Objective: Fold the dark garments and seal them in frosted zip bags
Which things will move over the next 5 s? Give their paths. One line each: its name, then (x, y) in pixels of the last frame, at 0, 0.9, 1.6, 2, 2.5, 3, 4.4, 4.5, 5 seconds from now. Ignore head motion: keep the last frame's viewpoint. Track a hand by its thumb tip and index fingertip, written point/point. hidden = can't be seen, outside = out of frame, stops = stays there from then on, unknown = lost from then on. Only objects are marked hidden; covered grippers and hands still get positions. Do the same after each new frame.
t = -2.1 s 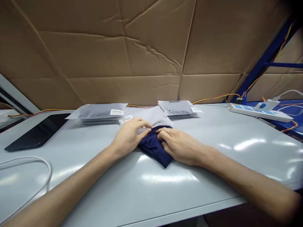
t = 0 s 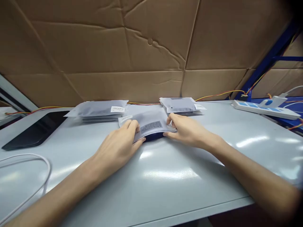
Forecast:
navy garment: (152, 135) (154, 130) (151, 123) (149, 121) (153, 120) (153, 120) (150, 123) (150, 122) (144, 140)
frosted zip bag: (147, 123) (149, 122) (148, 123) (146, 122) (150, 122) (152, 121) (146, 124) (145, 123) (139, 151)
left hand: (142, 138)/(137, 135) (136, 146)/(153, 134) (139, 141)/(154, 137) (145, 138)/(155, 138) (147, 140)/(147, 138) (146, 140)/(148, 141) (135, 134)/(135, 146) (133, 133)/(133, 144) (147, 141)/(151, 137)
right hand: (166, 134)/(168, 126) (170, 128)/(168, 122) (163, 134)/(157, 124) (157, 137)/(154, 130) (154, 141)/(153, 141) (154, 140)/(152, 137) (176, 125)/(178, 128) (182, 123)/(183, 125) (172, 133)/(172, 132)

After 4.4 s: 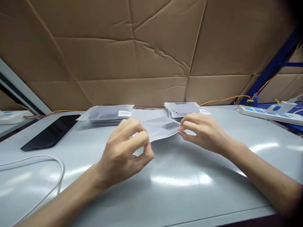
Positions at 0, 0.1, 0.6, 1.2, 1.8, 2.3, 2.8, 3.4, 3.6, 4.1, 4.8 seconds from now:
navy garment: (157, 127) (156, 127) (151, 144) (147, 146) (134, 159) (109, 102) (109, 107) hidden hidden hidden hidden
frosted zip bag: (154, 128) (153, 127) (145, 154) (135, 158) (124, 167) (111, 102) (110, 107) stops
frosted zip bag: (185, 109) (185, 109) (185, 109) (185, 109) (184, 109) (180, 110) (162, 128) (164, 146) (167, 159) (166, 160) (168, 161)
navy garment: hidden hidden hidden hidden (184, 109) (180, 110) (162, 126) (167, 139) (171, 149) (170, 152) (175, 154)
left hand: (144, 139)/(145, 150) (142, 138)/(144, 147) (155, 145)/(159, 142) (155, 146)/(156, 134) (153, 130)/(147, 133) (98, 95)/(90, 98) (102, 95)/(97, 96) (170, 142)/(167, 130) (177, 152)/(173, 140) (182, 168)/(183, 145) (182, 156)/(184, 147)
right hand: (182, 130)/(184, 133) (188, 128)/(189, 130) (178, 137)/(178, 136) (184, 129)/(183, 131) (204, 118)/(199, 109) (197, 119)/(193, 115) (173, 148)/(171, 139) (182, 126)/(180, 126) (182, 127)/(181, 128) (182, 126)/(182, 129) (183, 127)/(185, 132)

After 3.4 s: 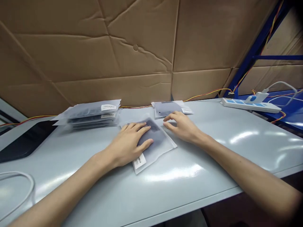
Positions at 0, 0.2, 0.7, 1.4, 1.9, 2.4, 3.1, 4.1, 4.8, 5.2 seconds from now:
frosted zip bag: (149, 144) (151, 157) (150, 158) (153, 159) (145, 149) (142, 149) (146, 156) (143, 155) (130, 154) (119, 152)
navy garment: (151, 137) (153, 147) (154, 150) (158, 151) (146, 139) (143, 136) (149, 142) (165, 131) stops
left hand: (152, 140)/(151, 128) (158, 149)/(156, 138) (161, 164)/(164, 142) (163, 153)/(167, 143) (152, 138)/(151, 133) (151, 136)/(149, 133) (155, 140)/(152, 129) (153, 139)/(147, 125) (142, 141)/(147, 129) (142, 138)/(145, 134)
right hand: (164, 123)/(164, 123) (166, 124)/(165, 125) (166, 123)/(167, 126) (167, 124)/(169, 129) (163, 140)/(169, 145) (169, 149)/(175, 153) (159, 132)/(159, 136) (171, 126)/(177, 128) (167, 119)/(168, 120) (160, 123)/(171, 131)

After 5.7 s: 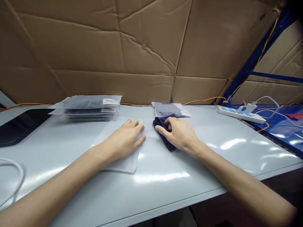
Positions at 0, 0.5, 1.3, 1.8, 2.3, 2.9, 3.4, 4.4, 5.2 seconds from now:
navy garment: (165, 131) (165, 134) (168, 131) (161, 132) (156, 127) (157, 129) (166, 134) (161, 149) (162, 150)
left hand: (144, 136)/(144, 132) (148, 135)/(149, 130) (153, 137)/(151, 133) (161, 142)/(164, 135) (117, 108)/(113, 93) (135, 124)/(132, 124) (145, 140)/(132, 153) (146, 134)/(149, 128) (148, 124)/(148, 122)
right hand: (157, 125)/(165, 126) (164, 126)/(166, 130) (186, 117)/(185, 117) (173, 129)/(171, 129) (185, 122)/(184, 124) (187, 126)/(185, 127) (193, 124)/(195, 130) (189, 131)/(187, 132) (177, 121)/(176, 121)

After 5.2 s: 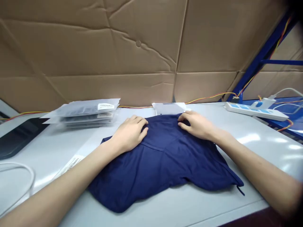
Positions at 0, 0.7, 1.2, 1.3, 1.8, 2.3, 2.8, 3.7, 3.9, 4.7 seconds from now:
navy garment: (163, 158) (163, 159) (160, 165) (160, 163) (159, 163) (158, 157) (158, 147) (155, 146) (153, 145) (154, 136)
left hand: (147, 129)/(148, 126) (147, 130)/(148, 126) (144, 126)/(143, 120) (144, 124)/(143, 122) (145, 121)/(145, 120) (145, 129)/(147, 129) (145, 130)/(147, 129) (121, 175)/(121, 171) (126, 182)/(125, 178) (130, 133)/(127, 135)
right hand: (179, 124)/(178, 123) (177, 127)/(176, 124) (182, 120)/(180, 116) (184, 119)/(181, 116) (191, 117)/(192, 118) (186, 119)/(190, 125) (186, 119)/(187, 123) (208, 138)/(207, 138) (204, 131)/(203, 133) (186, 122)/(184, 125)

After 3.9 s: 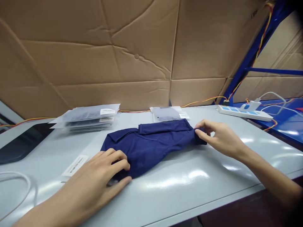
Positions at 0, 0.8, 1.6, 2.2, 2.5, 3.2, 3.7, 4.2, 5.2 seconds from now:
navy garment: (151, 145) (152, 138) (153, 138) (152, 139) (152, 139) (151, 139) (150, 139) (151, 138) (170, 137)
left hand: (128, 178)/(127, 175) (131, 135)/(128, 137) (128, 135)/(127, 138) (128, 136)/(127, 138) (127, 135)/(127, 137) (113, 134)/(110, 136) (114, 130)/(109, 133) (132, 114)/(130, 120) (163, 140)/(159, 129)
right hand: (196, 131)/(196, 134) (181, 124)/(180, 127) (181, 127)/(181, 130) (181, 127)/(181, 130) (181, 127)/(181, 130) (183, 125)/(183, 124) (183, 124)/(187, 121) (180, 124)/(180, 119) (181, 124)/(181, 119)

